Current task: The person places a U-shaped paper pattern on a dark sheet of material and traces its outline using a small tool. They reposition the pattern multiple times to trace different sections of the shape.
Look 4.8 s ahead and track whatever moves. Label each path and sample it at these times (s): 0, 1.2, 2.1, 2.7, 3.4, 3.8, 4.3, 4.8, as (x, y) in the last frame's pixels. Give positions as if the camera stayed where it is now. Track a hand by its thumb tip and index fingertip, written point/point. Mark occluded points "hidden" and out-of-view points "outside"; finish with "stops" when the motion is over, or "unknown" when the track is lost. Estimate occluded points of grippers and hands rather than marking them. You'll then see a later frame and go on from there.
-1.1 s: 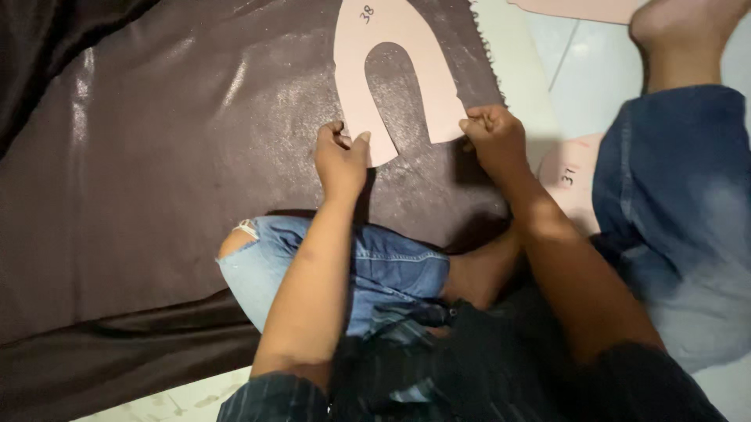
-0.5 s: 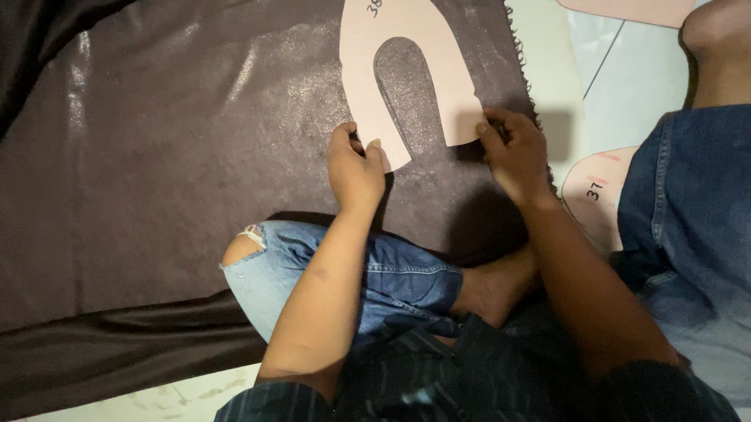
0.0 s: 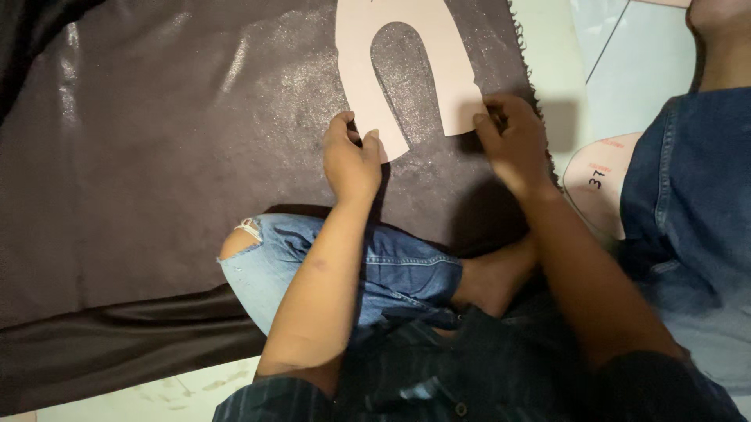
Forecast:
left hand: (373, 136)/(350, 116) (370, 133)/(346, 111) (382, 139)/(368, 101) (381, 137)/(363, 98) (427, 151)/(441, 114) (435, 149)/(442, 109) stops
right hand: (479, 116)/(489, 103) (478, 116)/(486, 102) (475, 115)/(483, 101) (477, 114)/(482, 100) (517, 94)/(504, 98) (487, 117)/(487, 122) (469, 122)/(470, 123) (466, 122)/(472, 123)

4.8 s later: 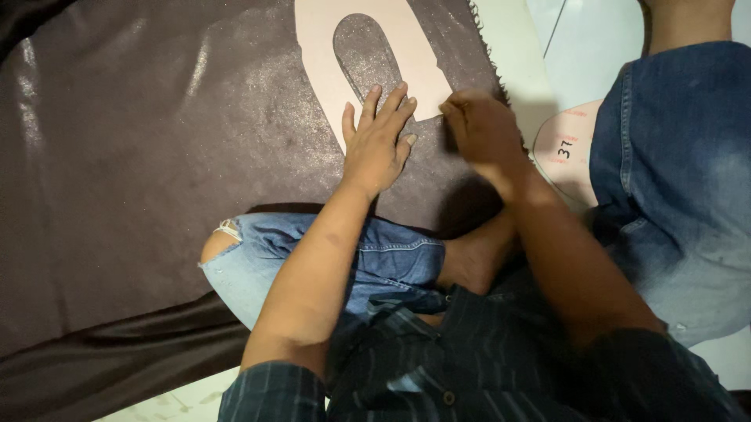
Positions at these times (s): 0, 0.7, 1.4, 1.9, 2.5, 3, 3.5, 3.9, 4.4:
small thin tracing tool: (452, 108) (456, 106) (437, 119) (455, 108) (445, 112) (463, 97) (465, 97) (465, 96) (436, 117)
right hand: (440, 111)/(446, 112) (443, 108)/(447, 111) (428, 119)/(431, 117) (441, 110)/(446, 109) (441, 111)/(443, 113) (447, 99)/(450, 102) (457, 94)/(459, 97) (458, 93)/(461, 97) (427, 116)/(432, 122)

